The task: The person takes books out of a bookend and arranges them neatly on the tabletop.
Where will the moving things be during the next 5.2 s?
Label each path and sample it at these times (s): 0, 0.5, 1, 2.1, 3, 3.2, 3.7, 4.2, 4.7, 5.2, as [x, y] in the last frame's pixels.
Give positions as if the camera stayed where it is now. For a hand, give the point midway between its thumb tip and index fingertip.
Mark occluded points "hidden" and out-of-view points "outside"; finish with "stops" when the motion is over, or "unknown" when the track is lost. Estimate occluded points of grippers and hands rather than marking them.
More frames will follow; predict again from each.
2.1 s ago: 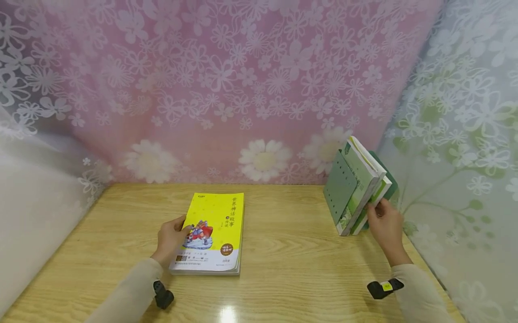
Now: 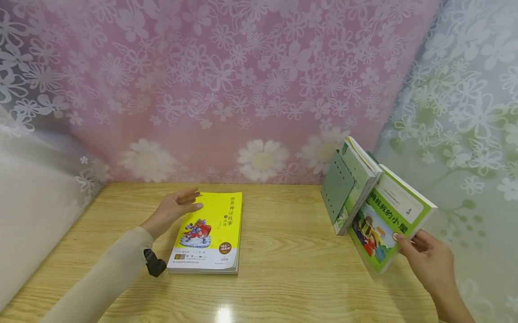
bright green book (汤姆叔叔的小屋): [387, 219] [392, 223] [394, 230] [348, 226] [318, 213] [315, 211] [306, 212] [302, 212] [287, 211] [265, 206]
left hand: [206, 196] [215, 191] [228, 188] [266, 177] [296, 187] [297, 194] [292, 196] [290, 197] [277, 196] [255, 192]
right hand: [401, 230] [406, 237] [408, 244] [367, 236] [342, 220] [339, 216] [333, 211] [335, 212] [353, 215] [376, 212]

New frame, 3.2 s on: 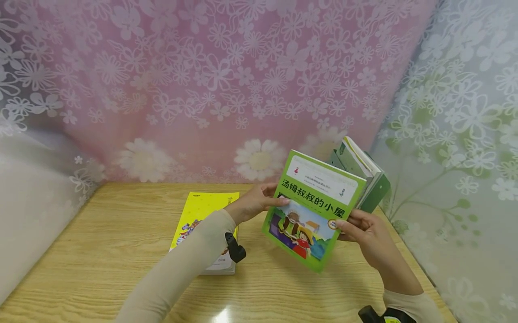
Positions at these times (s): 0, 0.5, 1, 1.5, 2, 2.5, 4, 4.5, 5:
bright green book (汤姆叔叔的小屋): [312, 211] [303, 212] [299, 212] [285, 211] [263, 207] [233, 205] [202, 227] stops
left hand: [295, 194] [289, 196] [288, 197] [274, 196] [253, 193] [225, 194] [198, 218] [195, 220] [190, 220]
right hand: [337, 216] [330, 211] [332, 212] [350, 215] [373, 211] [380, 203] [370, 191] stops

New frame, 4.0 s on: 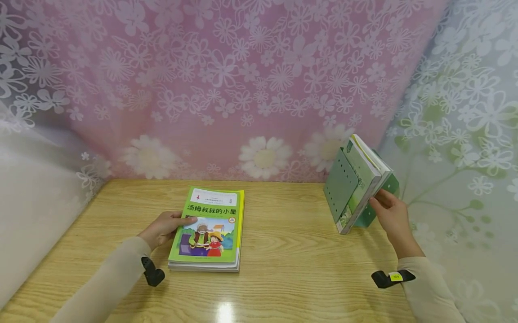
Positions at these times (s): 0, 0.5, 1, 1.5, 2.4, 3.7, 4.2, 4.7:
yellow book with two people and a chest (欧洲民间故事): [372, 175] [372, 175] [375, 178] [376, 178] [381, 188] [383, 205] [389, 216] [398, 226]
left hand: [202, 215] [199, 217] [194, 217] [194, 219] [193, 218] [203, 195] [214, 192] [227, 190]
right hand: [378, 191] [376, 191] [375, 193] [375, 194] [383, 203] [387, 217] [397, 226] [407, 236]

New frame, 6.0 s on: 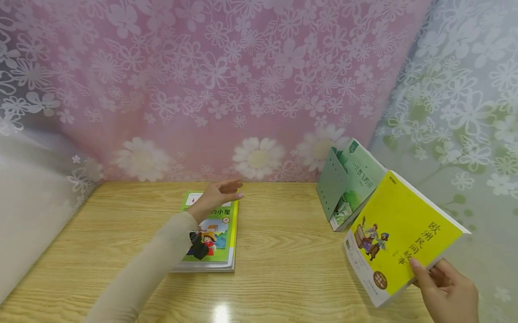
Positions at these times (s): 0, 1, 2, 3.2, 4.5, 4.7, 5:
yellow book with two people and a chest (欧洲民间故事): [400, 238] [359, 225] [309, 216] [298, 222] [262, 212] [252, 208] [238, 207]
left hand: [249, 187] [279, 182] [285, 193] [282, 205] [246, 194] [237, 193] [223, 193]
right hand: [418, 256] [377, 237] [331, 219] [327, 224] [373, 216] [372, 212] [369, 207]

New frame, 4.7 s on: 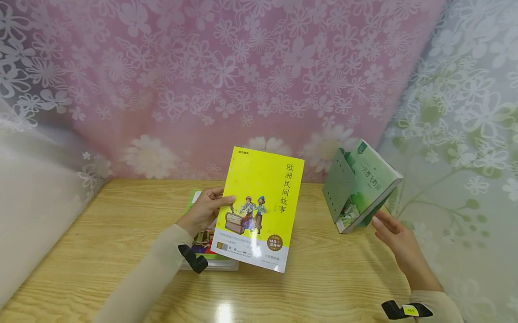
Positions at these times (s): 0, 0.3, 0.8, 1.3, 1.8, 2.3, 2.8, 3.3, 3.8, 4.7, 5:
yellow book with two people and a chest (欧洲民间故事): [258, 208] [244, 205] [223, 209] [212, 217] [211, 220] stops
pale mint book with a cat (一只想飞的猫): [365, 185] [365, 185] [365, 185] [365, 185] [365, 185] [364, 183] [363, 182] [362, 180] [368, 186] [375, 200] [378, 206]
left hand: [243, 192] [229, 193] [209, 199] [198, 207] [200, 211] [199, 211] [195, 214] [195, 214] [191, 208] [204, 188] [211, 186]
right hand: [380, 215] [378, 209] [375, 206] [373, 203] [371, 201] [368, 201] [366, 202] [366, 205] [370, 208] [379, 220] [382, 226]

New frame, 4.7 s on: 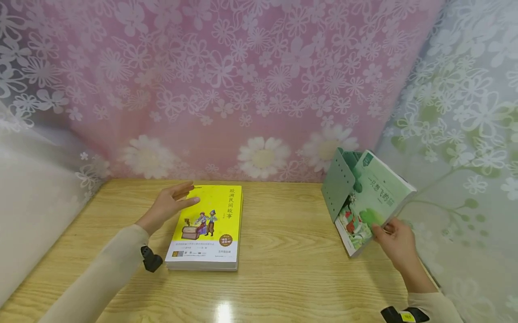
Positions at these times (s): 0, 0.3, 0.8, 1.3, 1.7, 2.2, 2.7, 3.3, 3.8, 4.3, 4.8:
pale mint book with a cat (一只想飞的猫): [372, 202] [375, 207] [388, 213] [386, 216] [363, 216] [336, 210] [304, 208] [286, 210] [281, 213] [264, 210] [227, 207]
left hand: [202, 189] [209, 187] [218, 185] [227, 180] [243, 177] [261, 178] [271, 179] [271, 189] [267, 194] [253, 192] [218, 193]
right hand: [377, 220] [381, 226] [394, 235] [395, 240] [379, 235] [355, 226] [327, 218] [315, 219] [310, 218] [310, 211] [324, 204]

